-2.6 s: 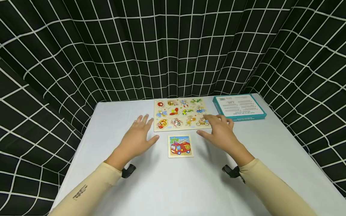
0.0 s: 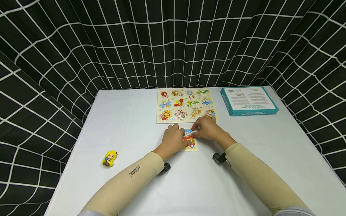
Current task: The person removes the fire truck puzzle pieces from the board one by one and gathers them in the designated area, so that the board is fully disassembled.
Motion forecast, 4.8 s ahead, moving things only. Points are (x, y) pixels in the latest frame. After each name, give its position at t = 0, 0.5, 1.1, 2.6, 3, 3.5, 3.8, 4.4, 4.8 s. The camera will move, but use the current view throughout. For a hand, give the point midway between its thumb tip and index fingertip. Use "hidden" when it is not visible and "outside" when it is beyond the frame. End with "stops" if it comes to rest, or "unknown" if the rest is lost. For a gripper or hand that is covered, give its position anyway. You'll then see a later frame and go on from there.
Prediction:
blue sky puzzle piece with ladder tip: (191, 132) (190, 133) (190, 132) (195, 131) (227, 129) stops
blue and green puzzle edge piece: (187, 131) (187, 131) (187, 131) (187, 131) (187, 131) (187, 131) (187, 131) (187, 129) (213, 129)
left hand: (191, 140) (190, 140) (190, 140) (190, 139) (191, 139) (184, 138) stops
right hand: (195, 134) (194, 135) (195, 135) (202, 133) (232, 130) (215, 130) (191, 133) (198, 131) (222, 131)

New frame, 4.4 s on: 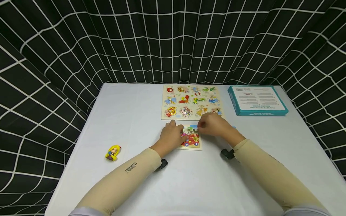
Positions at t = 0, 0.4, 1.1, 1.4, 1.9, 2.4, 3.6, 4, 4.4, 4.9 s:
blue and green puzzle edge piece: (194, 128) (220, 129) stops
puzzle corner piece with green tree: hidden hidden (181, 130) (181, 130) (182, 128) (207, 129) stops
red puzzle piece with yellow hose reel: (195, 139) (195, 139) (195, 139) (195, 139) (195, 139) (195, 139) (196, 138) (220, 138) (237, 140) (237, 140)
left hand: (188, 136) (188, 136) (185, 141) (185, 142) (184, 141) (185, 140) (194, 141) (195, 141) (195, 141) (190, 142)
right hand: (204, 130) (228, 131) (197, 129) (187, 129) (190, 127) (214, 128) (202, 138) (225, 138) (243, 141) (212, 136)

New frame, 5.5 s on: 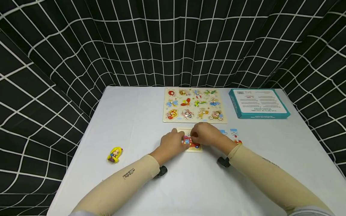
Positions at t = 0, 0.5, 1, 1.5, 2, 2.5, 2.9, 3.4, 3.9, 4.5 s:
red and blue puzzle piece with truck body: (189, 140) (217, 140) (226, 146) hidden hidden hidden hidden hidden hidden (227, 147)
puzzle piece with truck windshield: (184, 140) (184, 140) (184, 140) (184, 140) (183, 140) (213, 145) (211, 146) hidden hidden (212, 147)
puzzle corner piece with rear wheel: (197, 146) (197, 146) (197, 146) (197, 146) (197, 146) (197, 146) (197, 146) (197, 146) (197, 146) (238, 160)
left hand: (189, 144) (190, 144) (189, 145) (185, 148) (184, 149) (184, 148) (189, 147) (190, 150) stops
right hand: (196, 138) (224, 139) (233, 145) (197, 142) (192, 139) (221, 146) (217, 147) (202, 149) (202, 149) (246, 162)

